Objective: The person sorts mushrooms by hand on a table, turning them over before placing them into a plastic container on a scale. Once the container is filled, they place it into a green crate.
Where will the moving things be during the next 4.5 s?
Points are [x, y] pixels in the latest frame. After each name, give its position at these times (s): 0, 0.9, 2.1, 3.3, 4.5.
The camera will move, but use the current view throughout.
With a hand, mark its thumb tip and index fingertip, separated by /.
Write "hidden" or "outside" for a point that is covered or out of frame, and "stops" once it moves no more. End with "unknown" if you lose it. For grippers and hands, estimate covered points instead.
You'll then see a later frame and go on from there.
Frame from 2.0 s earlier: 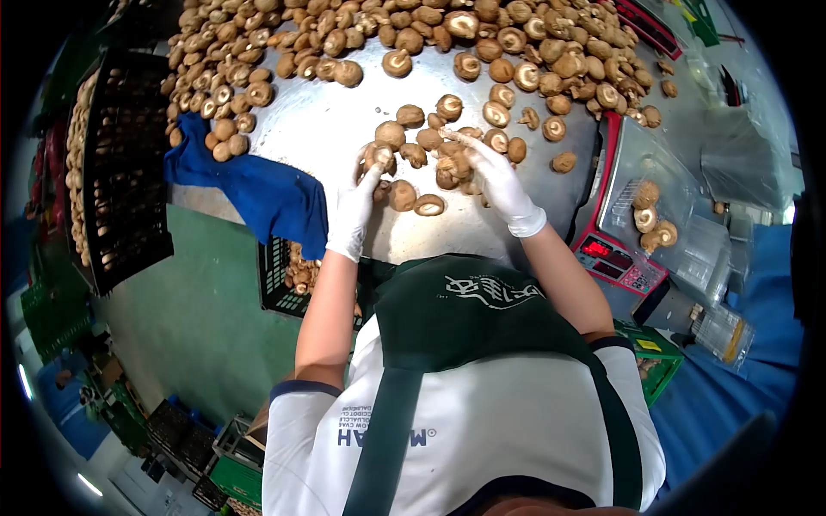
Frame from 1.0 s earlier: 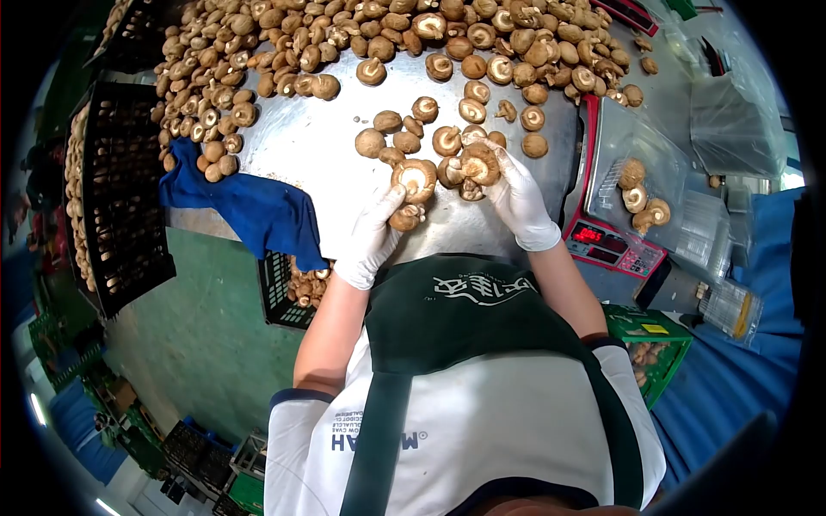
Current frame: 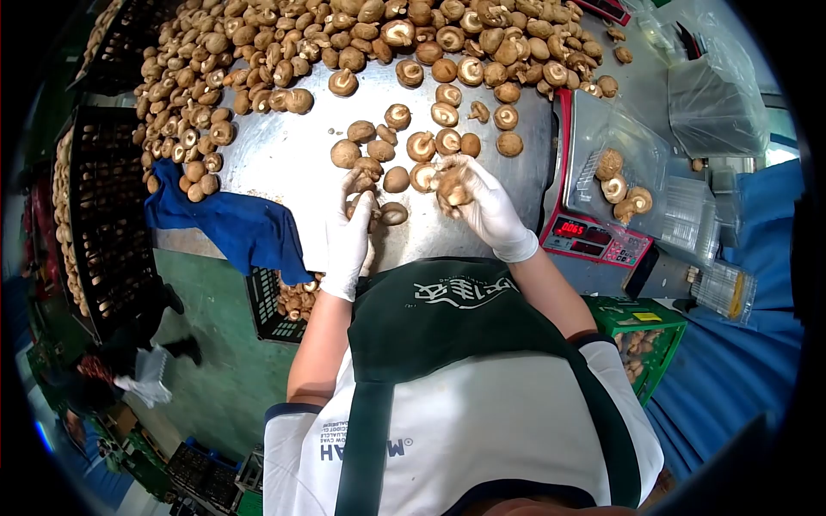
large shiitake mushroom: [454, 184] [483, 154] [459, 165] hidden hidden
round brown shiitake mushroom: [345, 154] [345, 154] [342, 150] [410, 179] [649, 197]
left hand: [371, 194]/[360, 170] [367, 224]/[345, 197] [342, 166]/[335, 138] [404, 190]/[404, 164] [320, 188]/[285, 170]
right hand: [472, 163]/[440, 165] [480, 153]/[479, 136] [380, 152]/[383, 138] [426, 193]/[427, 173] [656, 201]/[672, 181]

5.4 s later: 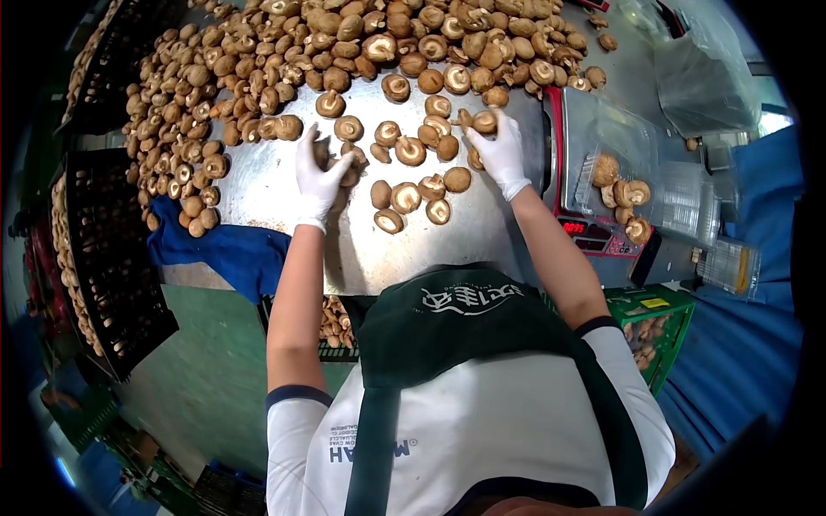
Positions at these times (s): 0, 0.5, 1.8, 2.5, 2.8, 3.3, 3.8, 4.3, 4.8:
small bunch of shiitake mushrooms: [413, 161] [389, 193] [427, 256] [334, 346] [334, 346] [334, 346] hidden hidden hidden
heap of shiitake mushrooms: hidden hidden hidden hidden hidden [206, 91] [206, 91] [206, 91] [173, 116]
left hand: [354, 155]/[318, 126] [384, 163]/[364, 131] [443, 288]/[407, 242] [350, 372]/[341, 375] [359, 331]/[339, 316] [346, 342]/[342, 336] [247, 254]/[230, 244] [160, 204]/[143, 208] [151, 137]/[133, 152]
right hand: [465, 134]/[489, 107] [406, 184]/[384, 138] [436, 260]/[409, 220] [342, 333]/[324, 307] [388, 328]/[373, 312] [389, 287]/[376, 275] [296, 143]/[297, 136] [317, 40]/[311, 41] [159, 93]/[155, 72]

